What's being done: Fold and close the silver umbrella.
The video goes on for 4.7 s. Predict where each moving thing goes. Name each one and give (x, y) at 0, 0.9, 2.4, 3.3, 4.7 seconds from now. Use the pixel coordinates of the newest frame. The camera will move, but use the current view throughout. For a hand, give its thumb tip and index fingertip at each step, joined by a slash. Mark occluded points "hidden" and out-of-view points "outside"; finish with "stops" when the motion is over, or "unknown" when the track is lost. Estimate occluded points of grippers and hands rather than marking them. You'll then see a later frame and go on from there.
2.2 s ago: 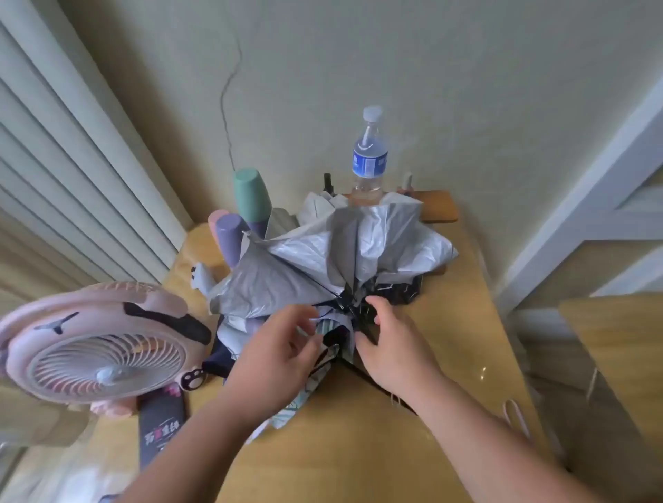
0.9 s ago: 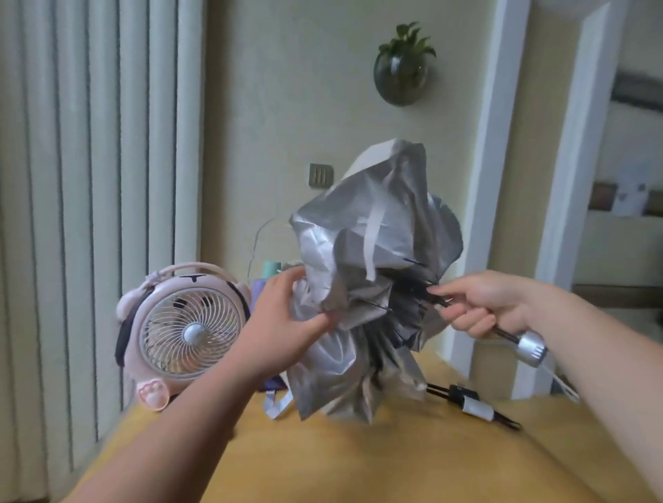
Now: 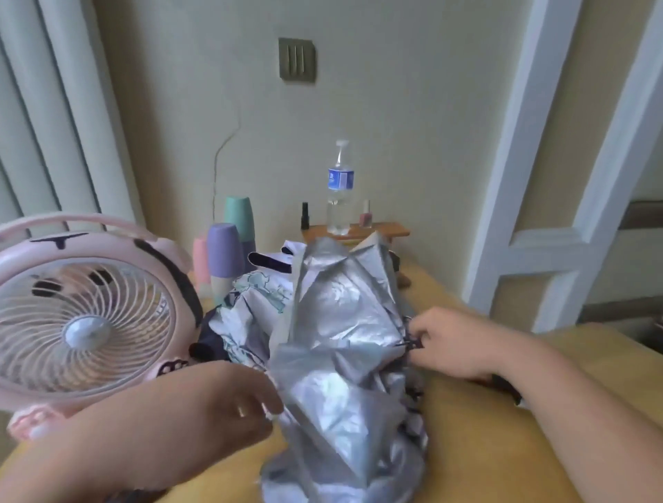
silver folding umbrella: (347, 363) (366, 434) (379, 197) (387, 367) (375, 430)
left hand: (278, 420)/(294, 405) (307, 416)/(308, 423) (373, 315)/(368, 325) (379, 369)/(360, 357) outside
right hand: (405, 354)/(425, 355) (413, 414)/(443, 409) (461, 252)/(497, 249) (440, 425)/(450, 388) (380, 348)/(400, 336)

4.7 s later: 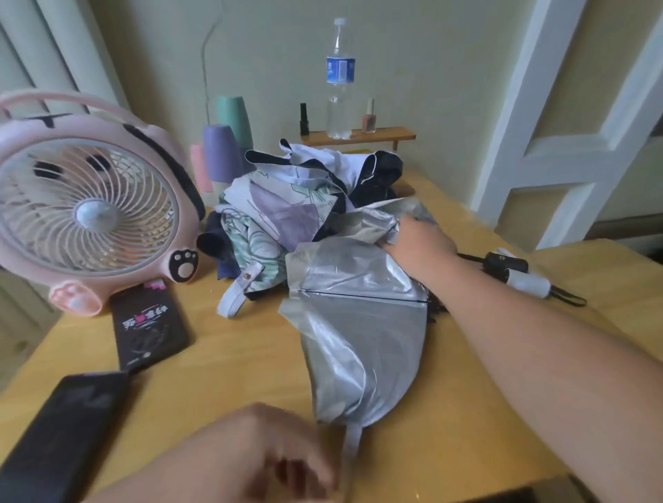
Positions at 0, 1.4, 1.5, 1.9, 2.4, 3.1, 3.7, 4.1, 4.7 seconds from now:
silver folding umbrella: (363, 290) (381, 275) (383, 278) (355, 309) (353, 320) (373, 314) (406, 291) (415, 296) (410, 310)
left hand: outside (355, 303)/(328, 279) (351, 310)/(333, 288) (317, 392)/(286, 387) (342, 448)/(308, 390) (362, 316)/(342, 301) (387, 293)/(376, 261) (390, 343)/(406, 357) (394, 438)/(384, 434)
right hand: (375, 238)/(395, 229) (378, 360)/(385, 311) (372, 374)/(384, 298) (378, 411)/(388, 315) (396, 381)/(390, 331) (411, 325)/(414, 284) (454, 296)/(455, 262) (445, 413)/(445, 346) (463, 405)/(452, 378)

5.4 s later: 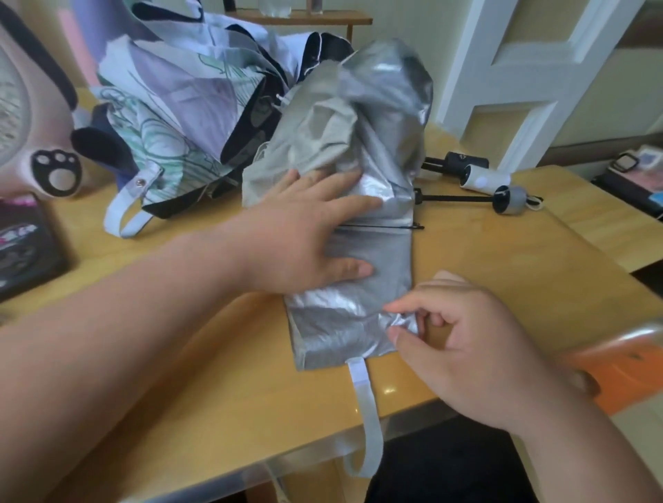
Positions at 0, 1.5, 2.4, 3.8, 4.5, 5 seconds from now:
silver folding umbrella: (347, 187) (347, 190) (355, 196) (351, 173) (347, 171) (349, 164)
left hand: (380, 259)/(382, 188) (357, 275)/(375, 241) (317, 204)/(300, 157) (377, 240)/(349, 190) (364, 247)/(330, 244) (407, 258)/(344, 228)
right hand: (388, 326)/(382, 323) (389, 308)/(395, 233) (392, 210)/(395, 202) (410, 202)/(428, 132) (416, 198)/(410, 153) (436, 178)/(424, 157)

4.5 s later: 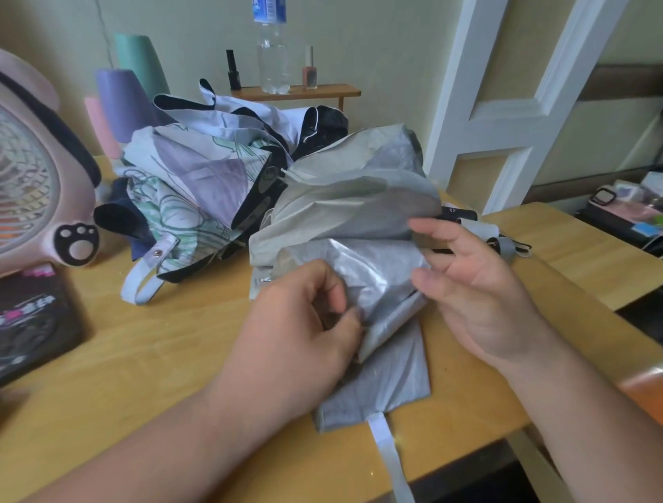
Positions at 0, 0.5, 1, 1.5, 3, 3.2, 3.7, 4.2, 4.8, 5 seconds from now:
silver folding umbrella: (352, 244) (355, 239) (350, 246) (349, 244) (349, 258) (348, 253) (352, 256) stops
left hand: (371, 311)/(340, 312) (413, 328)/(353, 297) (321, 294)/(336, 252) (325, 289)/(328, 264) (354, 360)/(356, 303) (367, 359)/(357, 272) (359, 414)/(363, 278) (377, 412)/(379, 307) (383, 367)/(365, 249) (386, 374)/(352, 278)
right hand: (417, 267)/(407, 224) (433, 249)/(420, 227) (437, 244)/(428, 221) (425, 265)/(414, 217) (392, 335)/(410, 245) (409, 321)/(424, 238) (421, 328)/(421, 301) (418, 378)/(409, 321) (446, 329)/(417, 277) (451, 290)/(428, 269)

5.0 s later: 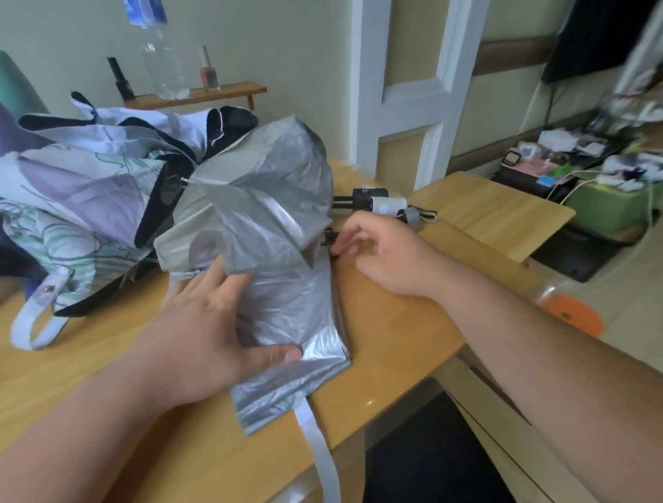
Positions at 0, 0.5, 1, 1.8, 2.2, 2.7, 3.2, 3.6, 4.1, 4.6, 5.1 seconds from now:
silver folding umbrella: (264, 249) (265, 249) (251, 248) (260, 250) (259, 247) (260, 248) (257, 251) (260, 253) (253, 252) (260, 249) (259, 242)
left hand: (302, 355)/(268, 272) (306, 356)/(266, 301) (261, 268)/(198, 239) (269, 287)/(226, 209) (243, 270)/(188, 188) (239, 268)/(191, 195) (294, 319)/(231, 190) (269, 321)/(263, 221) (284, 324)/(245, 210) (258, 300)/(243, 292) (293, 324)/(287, 270)
right hand: (364, 264)/(338, 249) (334, 255)/(328, 249) (307, 269)/(298, 216) (333, 259)/(345, 212) (310, 271)/(329, 205) (328, 238)/(331, 186) (338, 255)/(335, 190) (334, 278)/(329, 213) (335, 279)/(334, 227) (347, 323)/(332, 302) (307, 285)/(292, 251)

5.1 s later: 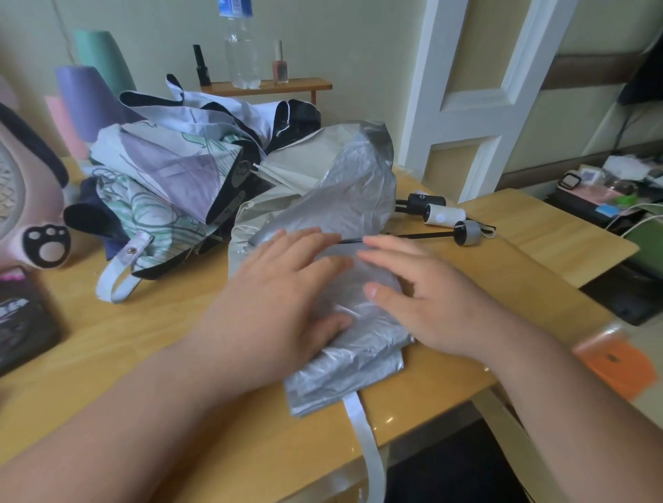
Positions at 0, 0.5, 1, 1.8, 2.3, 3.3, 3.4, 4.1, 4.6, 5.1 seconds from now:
silver folding umbrella: (326, 233) (319, 245) (321, 247) (322, 243) (321, 243) (322, 241) (321, 242) (320, 244) (319, 244) (311, 234)
left hand: (352, 318)/(349, 265) (346, 322)/(328, 259) (350, 366)/(329, 272) (360, 335)/(358, 269) (348, 319)/(354, 286) (373, 379)/(381, 289) (358, 378)/(379, 298) (341, 370)/(334, 370) (404, 431)/(418, 321) (386, 339)/(383, 288)
right hand: (366, 283)/(353, 246) (367, 366)/(350, 305) (401, 360)/(378, 339) (386, 248)/(376, 235) (402, 327)/(392, 284) (400, 252)/(399, 244) (390, 248)/(392, 245) (386, 253)/(383, 254) (390, 249)/(388, 245) (400, 224)/(411, 189)

